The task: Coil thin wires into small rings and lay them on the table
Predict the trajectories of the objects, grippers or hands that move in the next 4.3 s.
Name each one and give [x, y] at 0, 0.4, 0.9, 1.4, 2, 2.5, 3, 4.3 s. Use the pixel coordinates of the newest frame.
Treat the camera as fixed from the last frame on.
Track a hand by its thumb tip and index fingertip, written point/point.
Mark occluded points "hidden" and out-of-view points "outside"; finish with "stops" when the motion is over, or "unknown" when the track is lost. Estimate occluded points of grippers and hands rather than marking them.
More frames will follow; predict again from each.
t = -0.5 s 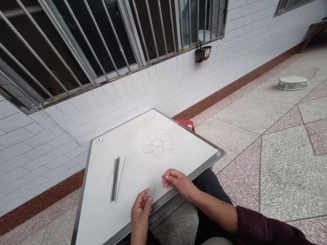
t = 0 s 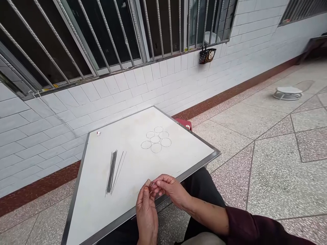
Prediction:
thin metal wire: [151, 184] [140, 190] [138, 191] [135, 191] [134, 189] [133, 191] [135, 194] [152, 219]
left hand: [146, 186]/[148, 181] [139, 189]/[142, 184] [140, 188]/[141, 183] [138, 188]/[140, 182] [135, 188]/[137, 183] [133, 190]/[135, 185] [134, 193]/[136, 189] [148, 219]/[155, 235]
right hand: [156, 182]/[154, 184] [156, 182]/[154, 184] [155, 182]/[154, 185] [154, 182]/[152, 185] [157, 181]/[152, 181] [158, 182]/[154, 176] [162, 176]/[155, 169] [166, 211]/[149, 210]

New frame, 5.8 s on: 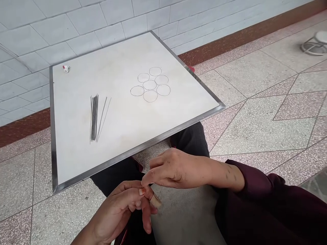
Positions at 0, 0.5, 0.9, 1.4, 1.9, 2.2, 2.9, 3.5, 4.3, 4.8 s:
thin metal wire: [149, 193] [152, 188] [160, 187] [161, 174] [160, 175] [156, 172] [158, 168] [159, 166] [160, 166] [161, 165]
left hand: [147, 189]/[155, 204] [146, 179]/[159, 192] [155, 186]/[163, 198] [149, 177]/[156, 180] [151, 181]/[153, 186] [145, 181]/[146, 189] [147, 180]/[148, 186] [147, 177]/[147, 182] [150, 174]/[150, 177] [151, 170]/[153, 173]
right hand: [154, 183]/[143, 187] [156, 178]/[148, 186] [158, 186]/[151, 189] [153, 160]/[146, 162] [152, 156]/[148, 162] [152, 154]/[150, 163] [174, 210]/[140, 157] [172, 204]/[141, 153] [171, 199]/[144, 151] [170, 195]/[145, 148]

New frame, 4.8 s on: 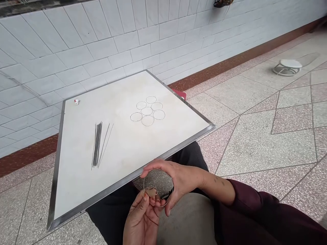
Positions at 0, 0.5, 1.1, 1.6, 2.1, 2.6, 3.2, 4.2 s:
thin metal wire: [158, 187] [158, 182] [162, 185] [163, 187] [154, 184] [158, 181] [160, 181] [157, 178]
left hand: [149, 194]/[151, 197] [148, 192]/[150, 190] [154, 196]/[158, 192] [158, 201]/[162, 203] [151, 197]/[155, 197] [153, 193]/[156, 189] [155, 194]/[157, 190] [153, 191]/[155, 186]
right hand: [169, 221]/[143, 171] [169, 216]/[145, 166] [170, 217]/[146, 176] [177, 219]/[148, 167] [183, 220]/[151, 156] [170, 215]/[145, 162] [167, 211]/[145, 162] [164, 207]/[147, 167]

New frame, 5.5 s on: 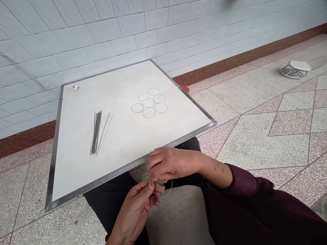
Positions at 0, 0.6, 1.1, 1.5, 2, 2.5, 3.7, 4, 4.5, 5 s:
thin metal wire: [161, 182] [158, 183] [158, 183] [158, 183] [160, 188] [161, 191] [166, 189] [165, 189] [164, 187] [166, 191]
left hand: [154, 183]/[158, 186] [155, 184]/[159, 191] [148, 181]/[154, 188] [151, 181]/[151, 195] [150, 179]/[156, 190] [152, 183]/[157, 188] [154, 185]/[159, 187] [155, 185]/[161, 191] [154, 183]/[160, 188] [155, 187]/[162, 196]
right hand: [155, 183]/[154, 182] [156, 186]/[153, 186] [155, 173]/[153, 176] [155, 174]/[156, 177] [155, 181]/[153, 182] [155, 182]/[152, 183] [158, 182]/[154, 183] [157, 182]/[153, 184] [155, 180]/[152, 182] [156, 185]/[153, 185]

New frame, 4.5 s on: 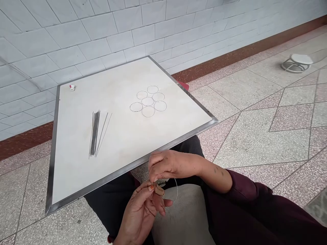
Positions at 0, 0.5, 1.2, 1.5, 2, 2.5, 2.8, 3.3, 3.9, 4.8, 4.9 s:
thin metal wire: [165, 189] [167, 194] [164, 190] [166, 194] [148, 178] [139, 172] [135, 176] [147, 168] [153, 189] [157, 191] [158, 193]
left hand: [155, 186]/[161, 191] [155, 190]/[163, 199] [153, 185]/[161, 194] [156, 189]/[164, 199] [139, 180]/[142, 178] [137, 181]/[136, 172] [134, 181]/[135, 172] [135, 185]/[138, 189] [141, 189]/[145, 186] [149, 191]/[152, 196] [149, 191]/[153, 198]
right hand: [155, 182]/[152, 185] [156, 188]/[153, 188] [154, 183]/[149, 185] [155, 186]/[154, 190] [150, 197]/[150, 182] [142, 183]/[143, 183] [142, 183]/[144, 182] [151, 162]/[145, 159] [148, 175]/[145, 177] [149, 181]/[145, 180] [149, 181]/[147, 180]

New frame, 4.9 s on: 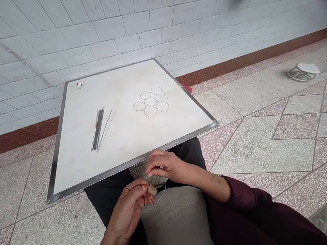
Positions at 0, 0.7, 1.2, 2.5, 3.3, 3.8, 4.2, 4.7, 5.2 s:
thin metal wire: [156, 186] [155, 180] [155, 180] [152, 174] [151, 173] [146, 168] [142, 162] stops
left hand: [148, 185]/[151, 191] [143, 179]/[147, 188] [144, 179]/[148, 188] [141, 174]/[140, 182] [140, 174]/[140, 178] [137, 171]/[139, 170] [135, 170]/[138, 167] stops
right hand: [148, 175]/[146, 174] [148, 176]/[145, 166] [150, 168]/[146, 168] [153, 196]/[137, 161] [154, 194]/[142, 153] [152, 187]/[145, 154] [145, 180]/[142, 176] [145, 177]/[143, 174] [144, 173]/[143, 173]

